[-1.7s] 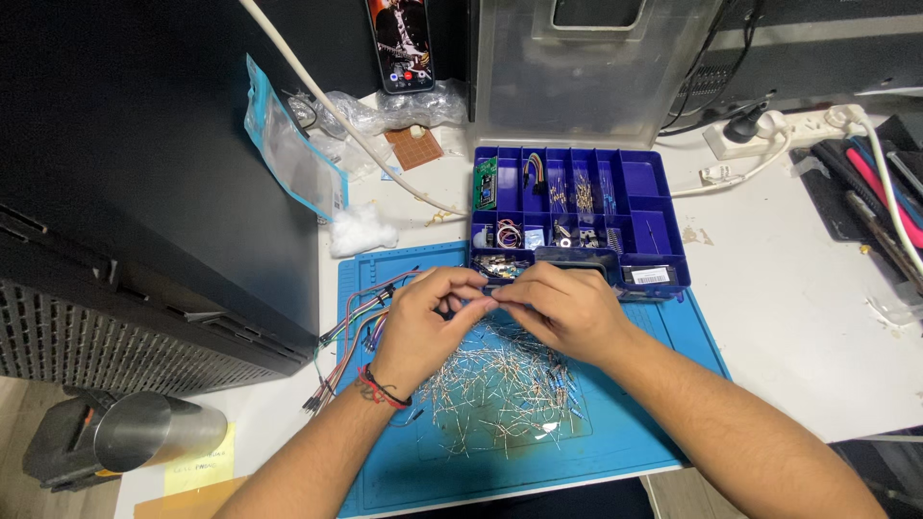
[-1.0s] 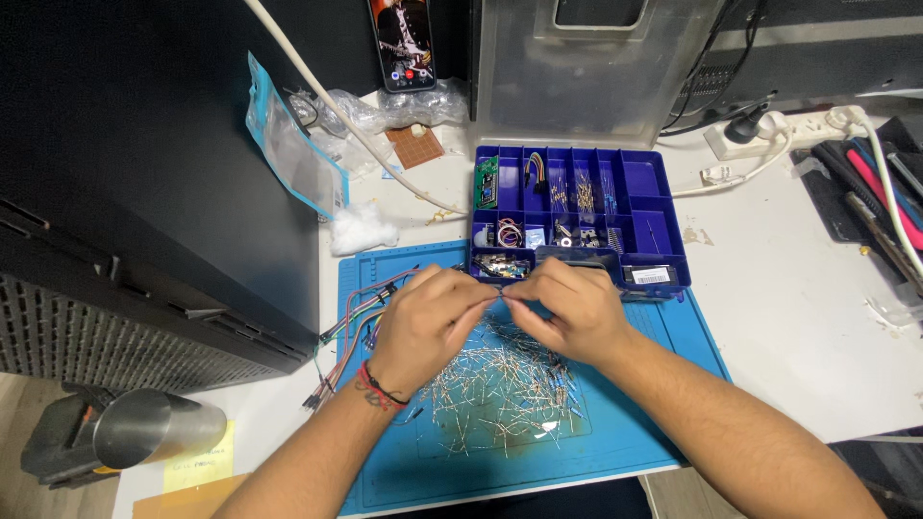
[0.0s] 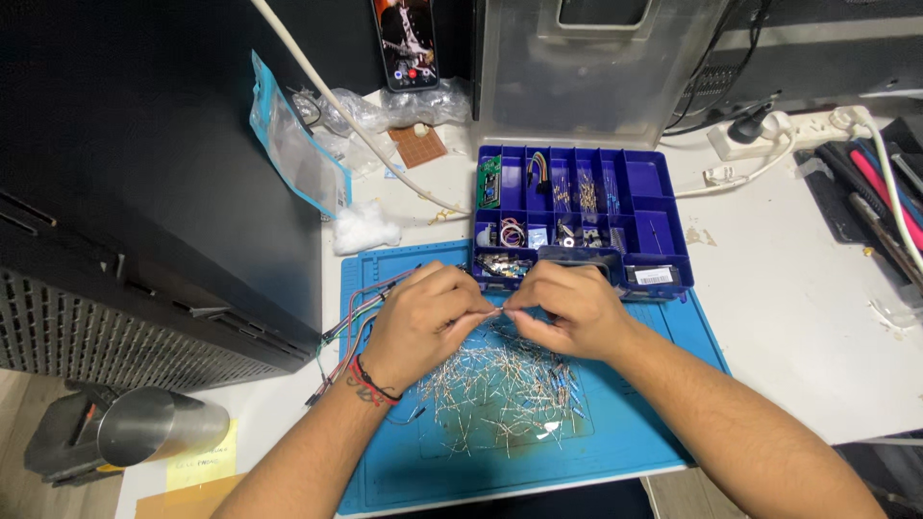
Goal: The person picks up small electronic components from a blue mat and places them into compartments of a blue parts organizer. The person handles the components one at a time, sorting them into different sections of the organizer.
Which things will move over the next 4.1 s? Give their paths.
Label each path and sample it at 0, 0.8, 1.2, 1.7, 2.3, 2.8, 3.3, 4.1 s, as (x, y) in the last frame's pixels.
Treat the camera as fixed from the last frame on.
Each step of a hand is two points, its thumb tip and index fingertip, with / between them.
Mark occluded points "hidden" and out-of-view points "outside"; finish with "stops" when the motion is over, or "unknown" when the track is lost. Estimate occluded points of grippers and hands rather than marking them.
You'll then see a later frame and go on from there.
small blue resistor: (500, 308) (505, 307) (501, 302) (559, 215) hidden hidden hidden hidden
left hand: (488, 308)/(488, 310) (495, 307)/(502, 311) (490, 303)/(498, 307) (471, 280)/(480, 281) (484, 302)/(484, 293) (476, 332)/(469, 323) (485, 324)/(478, 325) (492, 311)/(492, 309)
right hand: (506, 306)/(507, 308) (508, 304)/(511, 306) (510, 298)/(508, 300) (569, 217)/(567, 213) (620, 174)/(622, 160) (568, 224)/(567, 220) (528, 290)/(524, 285) (508, 304)/(514, 306)

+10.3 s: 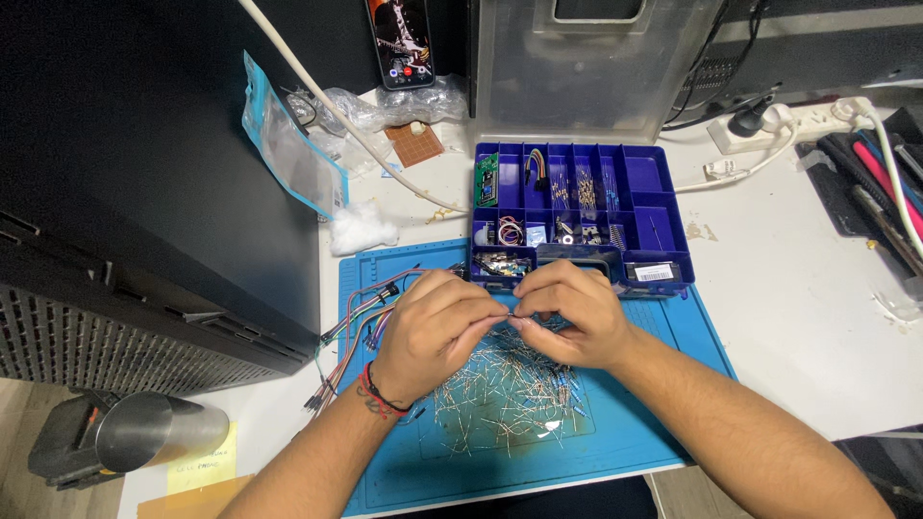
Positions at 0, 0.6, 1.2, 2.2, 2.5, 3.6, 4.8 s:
left hand: (499, 310)/(504, 309) (495, 307)/(499, 306) (489, 300)/(491, 300) (482, 317)/(474, 317) (484, 331)/(480, 317) (495, 320)/(485, 326) (494, 301)/(499, 296)
right hand: (513, 313)/(517, 314) (518, 306)/(518, 313) (520, 302)/(519, 301) (626, 181)/(634, 171) (593, 202)/(593, 189) (510, 325)/(509, 303) (512, 295)/(506, 296)

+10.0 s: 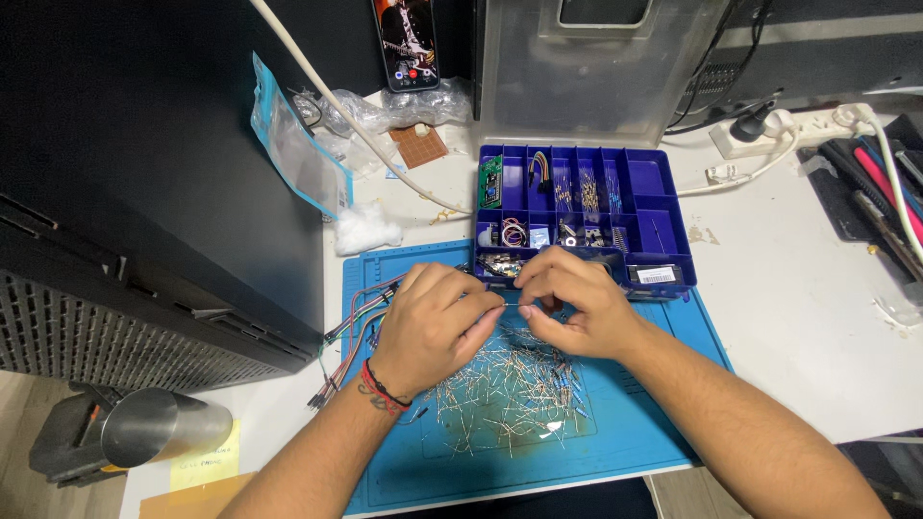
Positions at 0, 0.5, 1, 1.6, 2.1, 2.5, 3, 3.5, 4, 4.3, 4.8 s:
small blue resistor: (512, 304) (511, 311) (511, 310) (509, 295) (508, 305) (507, 307) (507, 303) (504, 302) (588, 201) hidden hidden
left hand: (499, 307)/(496, 303) (507, 316)/(506, 310) (503, 310)/(504, 306) (496, 301)/(503, 299) (502, 306)/(506, 304) (502, 309)/(504, 306) (498, 308)/(503, 306) (498, 308)/(501, 306) (494, 299)/(498, 283) (498, 305)/(499, 299) (482, 328)/(485, 314)
right hand: (521, 302)/(523, 304) (509, 306)/(513, 307) (516, 304)/(522, 308) (519, 295)/(516, 291) (515, 300)/(509, 304) (514, 301)/(511, 303) (513, 300)/(509, 301) (514, 301)/(505, 297) (592, 207)/(595, 206) (616, 190)/(617, 176) (593, 223)/(617, 229)

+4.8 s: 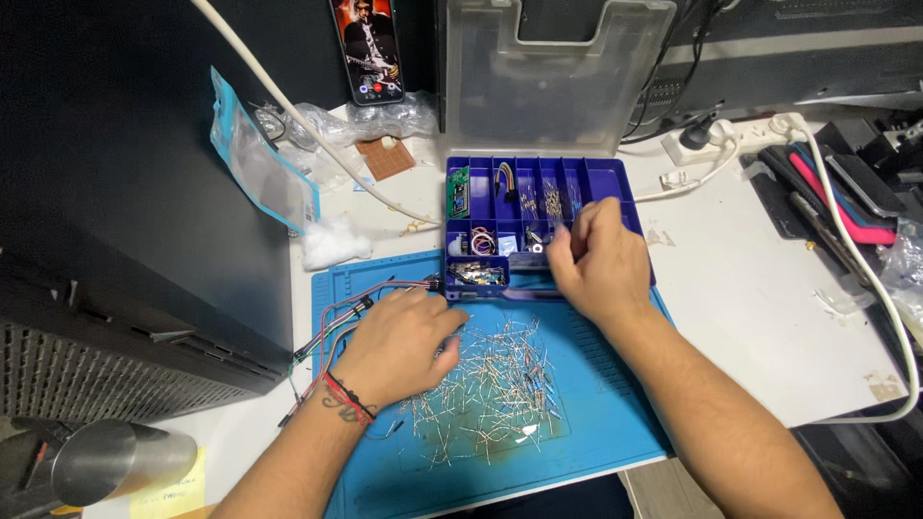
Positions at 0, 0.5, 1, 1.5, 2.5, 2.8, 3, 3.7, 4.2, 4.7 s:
left hand: (456, 337)/(459, 323) (466, 337)/(477, 336) (480, 323)/(468, 324) (473, 312)/(472, 299) (471, 304)/(475, 303) stops
right hand: (559, 230)/(582, 235) (518, 275)/(520, 269) (510, 286)/(499, 288) (489, 307)/(487, 304) (486, 306)/(486, 303) (488, 305)/(488, 308) (488, 303)/(488, 306) (491, 298)/(489, 295) stops

